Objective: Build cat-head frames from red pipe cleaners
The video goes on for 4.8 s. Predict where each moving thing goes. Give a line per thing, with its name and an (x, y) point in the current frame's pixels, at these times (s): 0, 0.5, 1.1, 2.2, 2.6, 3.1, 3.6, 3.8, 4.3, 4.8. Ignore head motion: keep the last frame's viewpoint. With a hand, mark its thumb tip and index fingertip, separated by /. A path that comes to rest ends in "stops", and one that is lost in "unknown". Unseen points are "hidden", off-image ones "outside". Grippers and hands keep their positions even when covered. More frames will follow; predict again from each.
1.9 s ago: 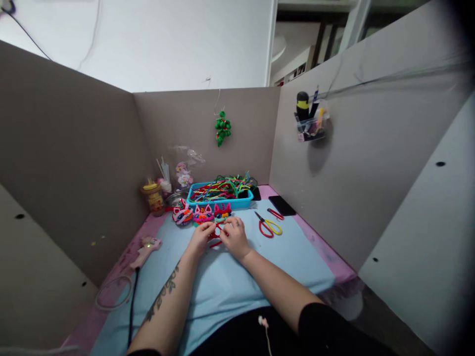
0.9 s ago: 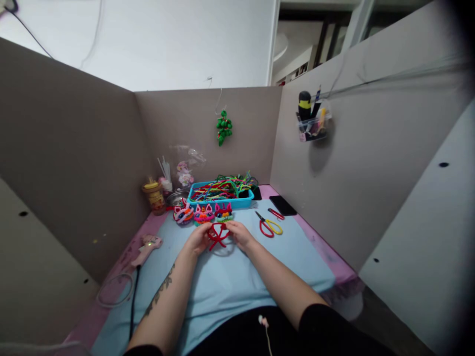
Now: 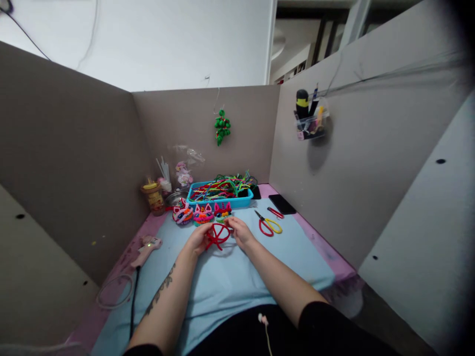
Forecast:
left hand: (214, 224)/(209, 231) (221, 229)/(217, 234) (220, 227)/(218, 233) (220, 225)/(218, 231) (220, 225)/(218, 232) (221, 226)/(219, 232) (222, 228)/(219, 232) (222, 228)/(219, 232) (217, 225)/(219, 227) (215, 227)/(216, 230)
right hand: (228, 220)/(225, 221) (221, 230)/(217, 226) (221, 229)/(220, 228) (221, 227)/(219, 228) (221, 227)/(219, 227) (221, 227)/(222, 227) (220, 229)/(222, 234) (219, 229)/(224, 237) (222, 226)/(225, 233) (223, 229)/(221, 224)

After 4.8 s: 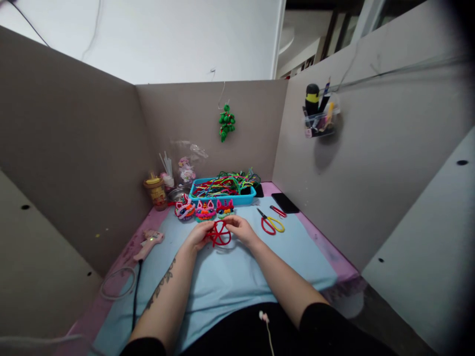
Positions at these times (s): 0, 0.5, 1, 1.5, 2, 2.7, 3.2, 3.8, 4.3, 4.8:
red pipe cleaner frame: (219, 233) (222, 230) (226, 221) (227, 221) (227, 221) (224, 220) stops
left hand: (217, 224)/(217, 226) (210, 215)/(216, 218) (219, 222)/(218, 220) (219, 221)/(217, 222) (218, 221)/(217, 221) (216, 219)/(214, 220) (212, 217)/(209, 219) (211, 217)/(208, 220) (213, 219)/(210, 221) (213, 221)/(208, 224)
right hand: (225, 226)/(223, 221) (230, 223)/(228, 223) (236, 217)/(234, 217) (236, 217)/(235, 216) (237, 217)/(235, 217) (233, 216)/(234, 215) (232, 218)/(230, 214) (224, 227)/(225, 223) (229, 223)/(231, 221) (229, 224)/(231, 221)

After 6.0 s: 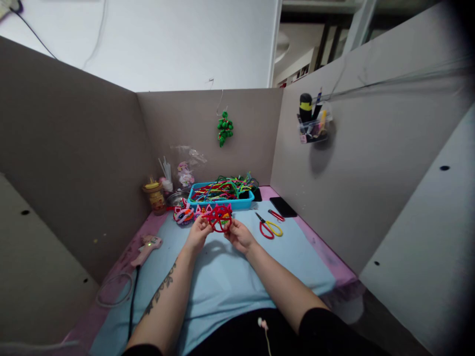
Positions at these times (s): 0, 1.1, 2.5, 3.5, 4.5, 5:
red pipe cleaner frame: (220, 221) (223, 225) (220, 223) (222, 227) (224, 233) (224, 231)
left hand: (214, 226)/(208, 222) (215, 227)/(206, 227) (219, 229)/(215, 222) (221, 229)/(218, 225) (220, 229)/(213, 227) (220, 227)/(212, 226)
right hand: (229, 224)/(229, 225) (231, 222)/(232, 222) (224, 230)/(221, 229) (226, 228)/(224, 229) (224, 230)/(218, 228) (225, 230)/(224, 226)

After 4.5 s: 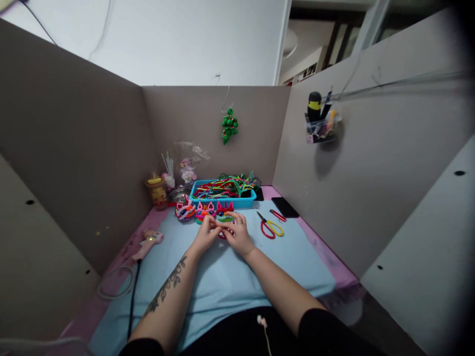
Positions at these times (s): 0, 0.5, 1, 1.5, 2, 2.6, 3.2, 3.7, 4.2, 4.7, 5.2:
red pipe cleaner frame: (225, 230) (226, 228) (224, 228) (223, 227) (224, 230) (224, 233) (223, 231) (224, 228) (225, 225) (216, 219) (221, 221)
left hand: (222, 227)/(215, 224) (221, 224)/(214, 223) (222, 224)/(214, 223) (222, 225)/(214, 224) (220, 228)/(220, 227) (220, 227)/(226, 227) (218, 228)/(222, 231) (221, 228)/(222, 231) (219, 224)/(219, 228) (211, 218)/(211, 219) (215, 222)/(214, 220)
right hand: (225, 228)/(220, 225) (226, 228)/(225, 223) (226, 226)/(225, 229) (226, 227)/(223, 223) (226, 229)/(224, 231) (226, 229)/(225, 230) (226, 228)/(224, 229) (226, 228)/(224, 228) (227, 229)/(227, 218) (228, 223)/(227, 217) (230, 221)/(231, 223)

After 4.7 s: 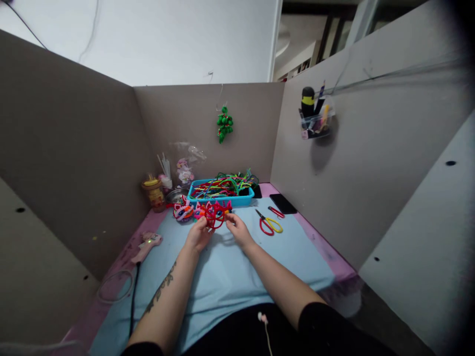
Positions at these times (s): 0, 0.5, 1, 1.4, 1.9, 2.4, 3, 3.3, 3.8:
red pipe cleaner frame: (215, 219) (220, 221) (220, 234) (224, 236) (223, 234) (219, 230) (220, 238) stops
left hand: (209, 218)/(210, 219) (213, 222)/(213, 220) (215, 225)/(214, 230) (220, 227)/(217, 232) (220, 225)/(222, 227) (215, 223)/(214, 227) (218, 229)/(215, 234) (217, 228)/(215, 232) (216, 222)/(217, 227)
right hand: (226, 222)/(226, 217) (228, 220)/(230, 222) (231, 217)/(227, 223) (226, 225)/(228, 227) (226, 224)/(227, 225) (232, 215)/(228, 219) (226, 223)/(227, 222) (224, 227)/(225, 228) (224, 230)/(224, 231)

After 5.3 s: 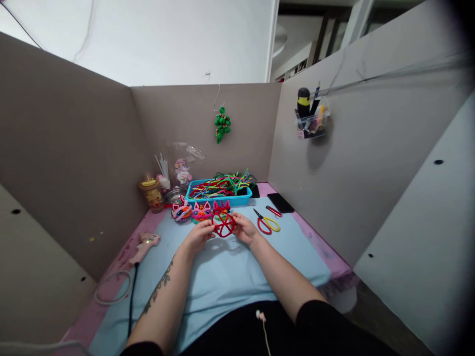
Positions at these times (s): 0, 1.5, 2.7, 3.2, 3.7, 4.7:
red pipe cleaner frame: (223, 224) (225, 235) (224, 217) stops
left hand: (216, 227)/(215, 227) (219, 229)/(217, 236) (216, 224)/(219, 223) (216, 226)/(217, 223) stops

